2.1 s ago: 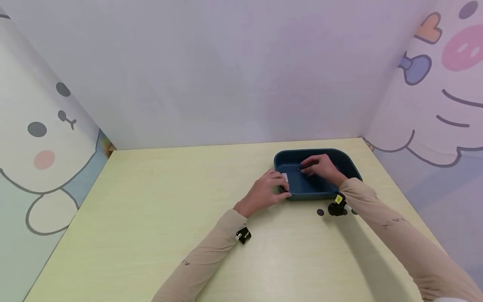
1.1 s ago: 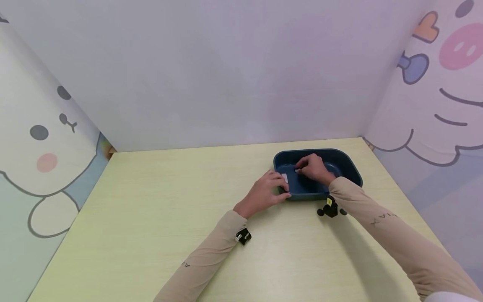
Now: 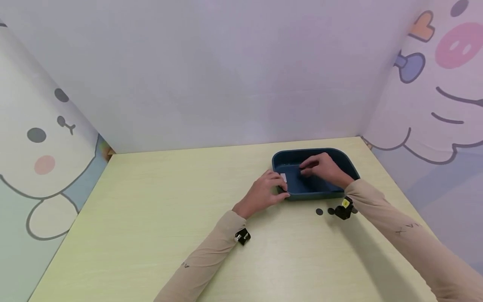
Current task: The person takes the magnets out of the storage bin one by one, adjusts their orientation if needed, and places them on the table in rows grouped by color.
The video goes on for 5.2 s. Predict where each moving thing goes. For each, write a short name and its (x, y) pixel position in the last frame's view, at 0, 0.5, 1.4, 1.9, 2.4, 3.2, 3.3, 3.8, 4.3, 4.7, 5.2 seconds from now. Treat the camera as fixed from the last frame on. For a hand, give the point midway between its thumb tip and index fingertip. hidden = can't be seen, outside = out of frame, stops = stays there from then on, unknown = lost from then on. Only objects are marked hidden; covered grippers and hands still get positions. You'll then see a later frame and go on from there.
round black magnet: (301, 169) (312, 169) (330, 174) (340, 177) (353, 180) (365, 192) (366, 194) (369, 201) (367, 205) stops
right hand: (303, 171) (314, 170) (334, 176) (344, 179) (357, 183) (370, 194) (370, 196) (373, 203) (371, 207) (371, 209) (368, 211)

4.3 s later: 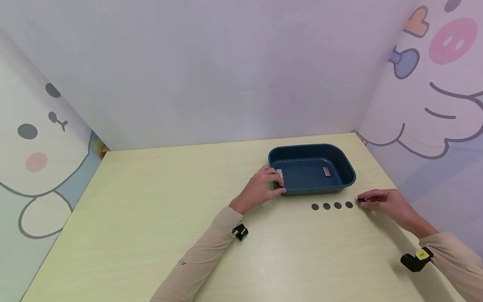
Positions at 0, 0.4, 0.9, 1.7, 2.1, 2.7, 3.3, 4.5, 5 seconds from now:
right hand: (365, 202) (365, 204) (363, 206) (363, 205) (364, 197) (369, 187) (366, 176) (341, 166) (333, 166)

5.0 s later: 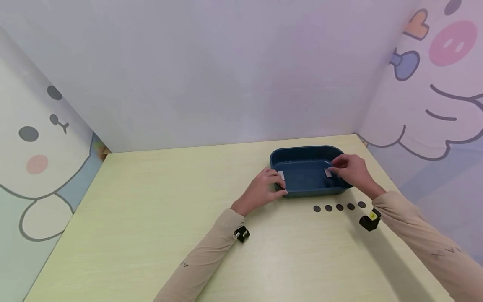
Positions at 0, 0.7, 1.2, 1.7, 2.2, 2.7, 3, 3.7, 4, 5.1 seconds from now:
rectangular silver magnet: (328, 173) (327, 172) (321, 172) (318, 173) (317, 173) (316, 174) (317, 173) (321, 172) (322, 172) (333, 180)
right hand: (335, 168) (331, 173) (328, 173) (323, 174) (322, 172) (321, 172) (323, 171) (330, 170) (329, 171) (343, 179)

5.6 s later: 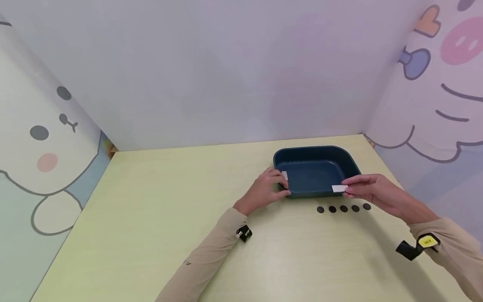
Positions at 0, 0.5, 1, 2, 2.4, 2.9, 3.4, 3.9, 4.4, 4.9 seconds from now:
rectangular silver magnet: (340, 189) (341, 196) (340, 203) (335, 216) (334, 219) (332, 224) (331, 226) stops
right hand: (351, 188) (352, 196) (349, 203) (344, 217) (343, 220) (340, 224) (339, 226) (339, 227) (337, 230) (337, 231)

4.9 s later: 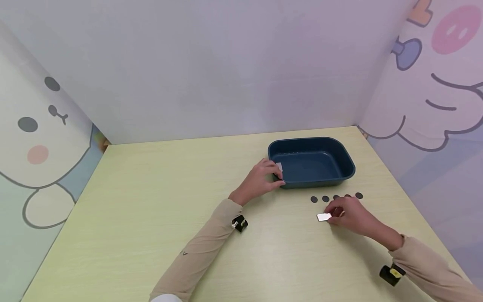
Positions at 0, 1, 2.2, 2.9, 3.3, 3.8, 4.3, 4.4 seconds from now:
right hand: (329, 221) (328, 221) (333, 184) (318, 168) (311, 163) (302, 162) (296, 163) (293, 163)

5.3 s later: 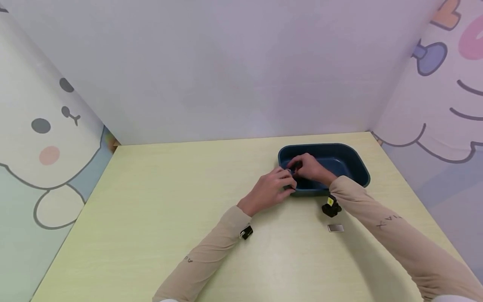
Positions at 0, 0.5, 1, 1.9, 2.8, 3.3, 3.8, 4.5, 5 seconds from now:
rectangular silver magnet: (290, 172) (290, 172) (290, 173) (296, 175) (304, 172) (308, 172) (317, 174) (330, 183) (339, 188)
right hand: (293, 172) (292, 173) (290, 174) (298, 173) (310, 170) (315, 170) (324, 173) (340, 182) (349, 187)

